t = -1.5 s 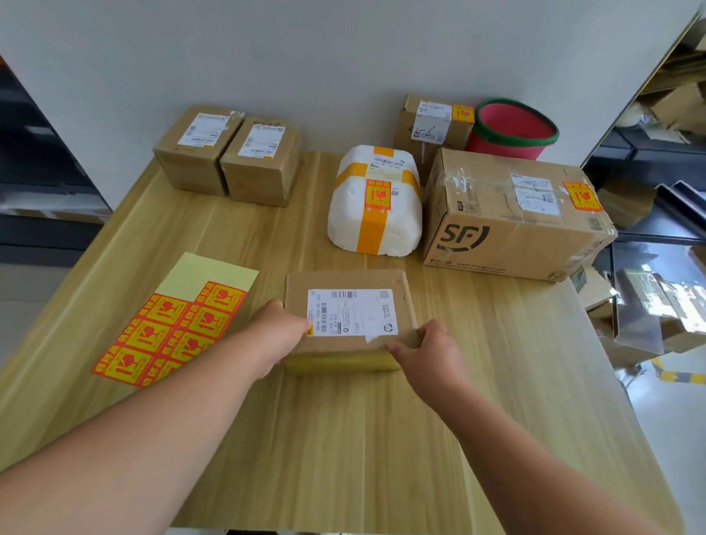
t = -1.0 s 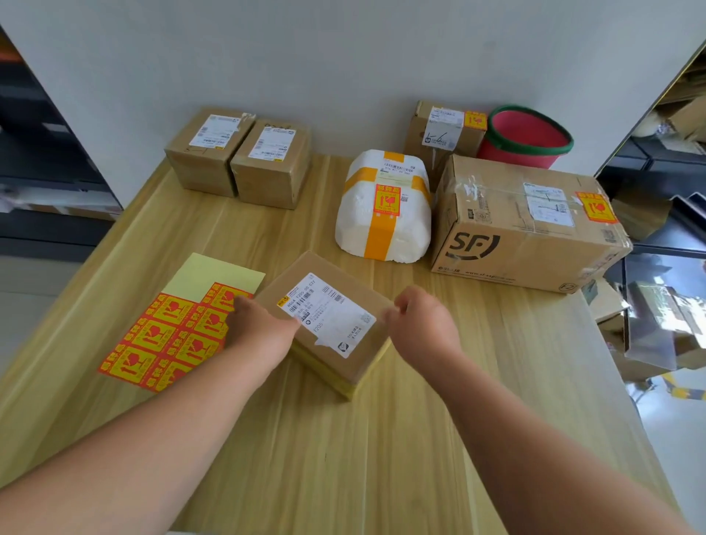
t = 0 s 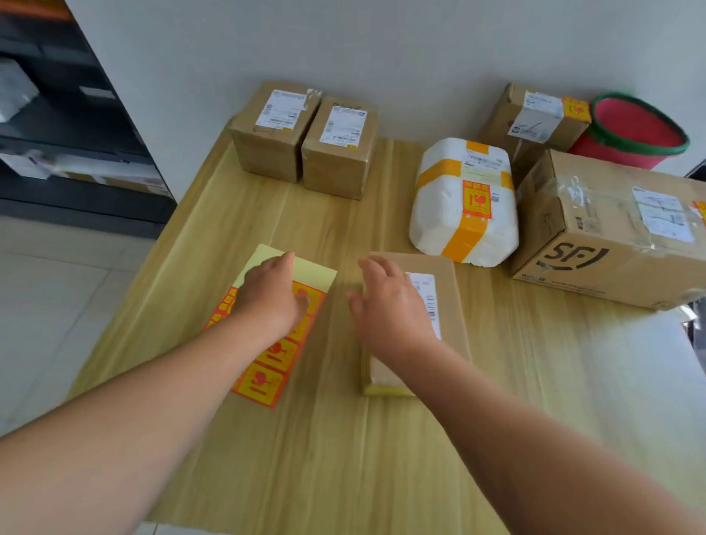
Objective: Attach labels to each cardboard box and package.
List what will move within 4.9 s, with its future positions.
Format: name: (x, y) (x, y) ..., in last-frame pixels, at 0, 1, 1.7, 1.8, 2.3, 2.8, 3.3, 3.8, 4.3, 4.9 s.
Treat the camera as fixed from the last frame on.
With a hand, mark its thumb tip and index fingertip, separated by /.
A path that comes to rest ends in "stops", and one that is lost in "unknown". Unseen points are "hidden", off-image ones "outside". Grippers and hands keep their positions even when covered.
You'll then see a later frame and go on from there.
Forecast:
sheet of fragile stickers: (271, 327) (249, 309) (275, 230) (302, 242) (356, 216) (371, 241) (351, 254) (292, 271) (278, 290) (263, 291)
red and yellow fragile sticker: (308, 300) (308, 300) (331, 216) (345, 206) (407, 154) (406, 176) (406, 198) (328, 208) (306, 243) (319, 249)
red and yellow fragile sticker: (296, 328) (296, 328) (343, 261) (366, 259) hidden hidden hidden (328, 259) (291, 276) (262, 263)
left hand: (308, 290)/(287, 248) (271, 263)/(261, 193) (256, 210)/(263, 203) (272, 215)/(277, 210) (374, 201)/(382, 191) (385, 217)/(409, 210) (339, 233)/(349, 225) (233, 220)/(243, 215) (212, 248)/(223, 241) (233, 245)/(222, 211)
right hand: (352, 286)/(360, 258) (298, 258)/(295, 225) (353, 180)/(369, 128) (371, 165)/(391, 108) (384, 195)/(397, 178) (427, 198)/(415, 203) (431, 225)/(419, 241) (350, 206)/(338, 218) (307, 237)/(303, 245) (306, 238)/(297, 240)

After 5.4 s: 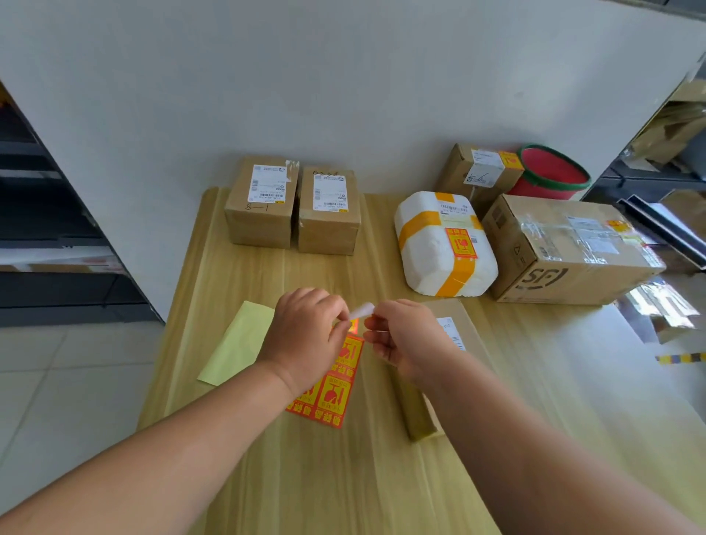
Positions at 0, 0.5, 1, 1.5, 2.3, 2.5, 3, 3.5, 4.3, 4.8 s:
red and yellow fragile sticker: (360, 313) (424, 321) (473, 344) (463, 360) (440, 390) stops
left hand: (346, 324)/(343, 324) (404, 302)/(410, 309) (461, 323)/(467, 328) (437, 349)/(435, 340) (430, 400)/(414, 368) (430, 400)/(413, 369) (417, 384)/(414, 361) (436, 383)/(429, 366) (456, 409)/(432, 365) (456, 430)/(434, 420)
right hand: (376, 315)/(372, 314) (464, 299)/(461, 313) (491, 327)/(498, 336) (485, 352)/(484, 359) (458, 374)/(460, 382) (456, 373)/(458, 381) (454, 377)/(457, 386) (454, 381)/(454, 383) (462, 413)/(446, 385) (466, 417)/(445, 397)

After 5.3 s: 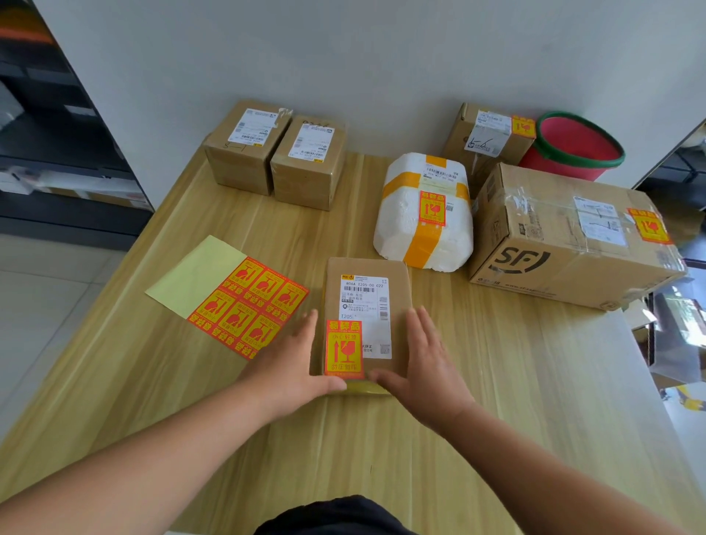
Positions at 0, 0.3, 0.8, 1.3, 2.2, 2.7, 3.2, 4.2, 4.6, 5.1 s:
cardboard box with yellow-taped sides: (367, 322) (360, 314) (363, 188) (362, 170) (358, 192) (357, 199) stops
red and yellow fragile sticker: (344, 349) (336, 337) (336, 210) (338, 183) (333, 198) stops
cardboard box marked 1-8: (248, 145) (248, 145) (248, 145) (248, 145) (248, 145) (248, 145) (254, 141) (198, 177) (235, 226) (351, 387)
left hand: (346, 380)/(315, 304) (345, 372)/(334, 329) (342, 238)/(337, 196) (342, 201)/(341, 169) (332, 206)/(333, 180) (265, 165)/(257, 138) (227, 146)/(201, 123) (137, 193)/(136, 179) (160, 264)/(158, 236) (285, 408)/(293, 368)
right hand: (368, 371)/(407, 306) (365, 377)/(411, 300) (368, 243)/(417, 175) (361, 210)/(405, 159) (351, 223)/(389, 186) (284, 168)/(309, 136) (248, 157)/(266, 127) (193, 214)/(210, 191) (234, 291)/(250, 252) (362, 473)/(373, 434)

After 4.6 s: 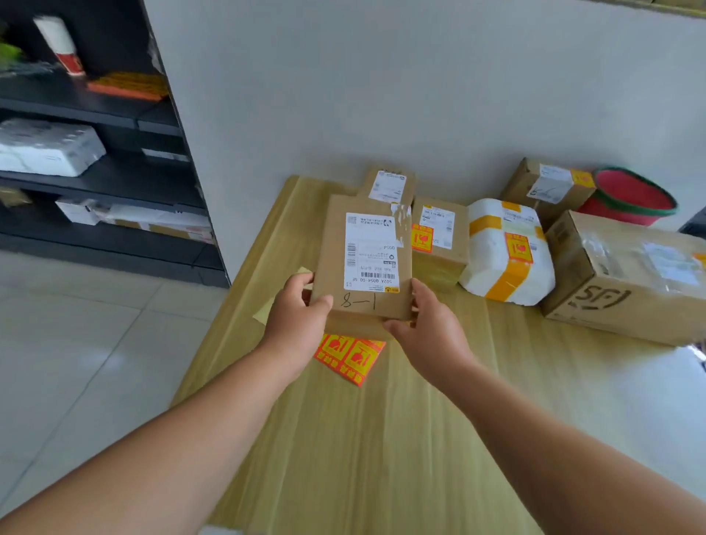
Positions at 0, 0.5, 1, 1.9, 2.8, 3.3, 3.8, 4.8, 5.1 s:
sheet of fragile stickers: (336, 344) (336, 344) (336, 344) (336, 344) (320, 322) (320, 325) (302, 348) (302, 338) (289, 312)
cardboard box marked 1-8: (365, 263) (472, 414) (468, 412) (480, 359) (436, 334) stops
red and yellow fragile sticker: (339, 307) (339, 307) (339, 307) (339, 307) (333, 301) (333, 304) (312, 323) (308, 307) (306, 273)
left hand: (326, 294)/(321, 270) (429, 428)/(424, 392) (512, 473)/(404, 400) (441, 344)/(435, 303) (320, 311)/(312, 269) (319, 319)/(303, 276) (309, 320)/(305, 284) (284, 298)/(294, 293) (300, 276)/(298, 268)
right hand: (388, 319)/(399, 286) (517, 491)/(516, 455) (555, 401)/(549, 381) (505, 426)/(518, 441) (344, 303)/(353, 286) (329, 312)/(347, 286) (315, 337)/(330, 296) (305, 299)/(313, 288) (294, 269)/(304, 272)

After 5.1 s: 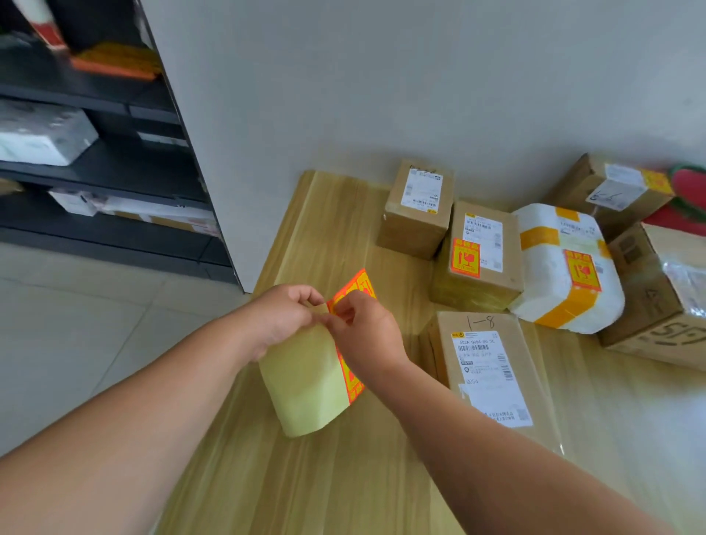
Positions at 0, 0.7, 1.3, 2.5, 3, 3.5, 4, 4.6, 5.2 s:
sheet of fragile stickers: (317, 359) (329, 354) (357, 327) (372, 366) stops
red and yellow fragile sticker: (334, 308) (367, 294) (396, 282) (426, 325) (507, 352) (504, 406) (491, 425) (488, 425) (496, 427)
left hand: (330, 319)/(328, 312) (359, 300)/(363, 292) (333, 295)/(344, 285) (404, 320)/(404, 324) (484, 346)/(489, 358) (479, 406)/(483, 409) (464, 419)/(469, 426) (461, 417)/(466, 423) (478, 417)/(473, 411)
right hand: (323, 310)/(334, 311) (365, 290)/(360, 292) (424, 275)/(411, 284) (443, 349)/(437, 336) (522, 356)/(523, 361) (517, 407)/(521, 413) (505, 424)/(506, 428) (501, 424)/(501, 429) (502, 417)/(496, 407)

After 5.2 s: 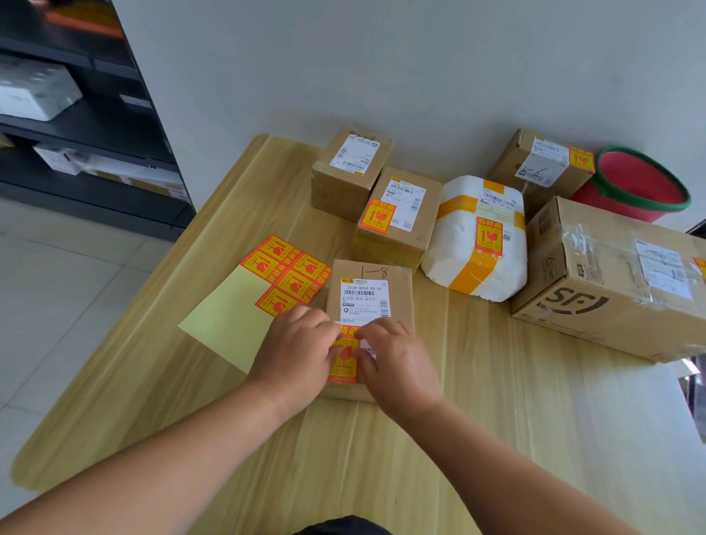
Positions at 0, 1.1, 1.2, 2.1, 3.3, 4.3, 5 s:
cardboard box marked 1-8: (370, 320) (370, 320) (370, 320) (334, 271) (272, 143) stops
red and yellow fragile sticker: (345, 354) (344, 352) (345, 352) (303, 289) (242, 136) stops
cardboard box with handwritten digits and white label: (350, 171) (350, 171) (350, 171) (350, 171) (350, 171) (343, 144) (351, 254)
left hand: (334, 346)/(333, 341) (335, 374)/(324, 342) (333, 380)/(323, 347) (310, 322)/(314, 283) (240, 148)/(248, 134) (329, 166)/(313, 141) (326, 314)/(310, 256)
right hand: (356, 347)/(359, 341) (352, 377)/(356, 351) (359, 381)/(359, 355) (338, 328)/(372, 278) (267, 164)/(288, 154) (350, 137)/(367, 136) (389, 272)/(410, 235)

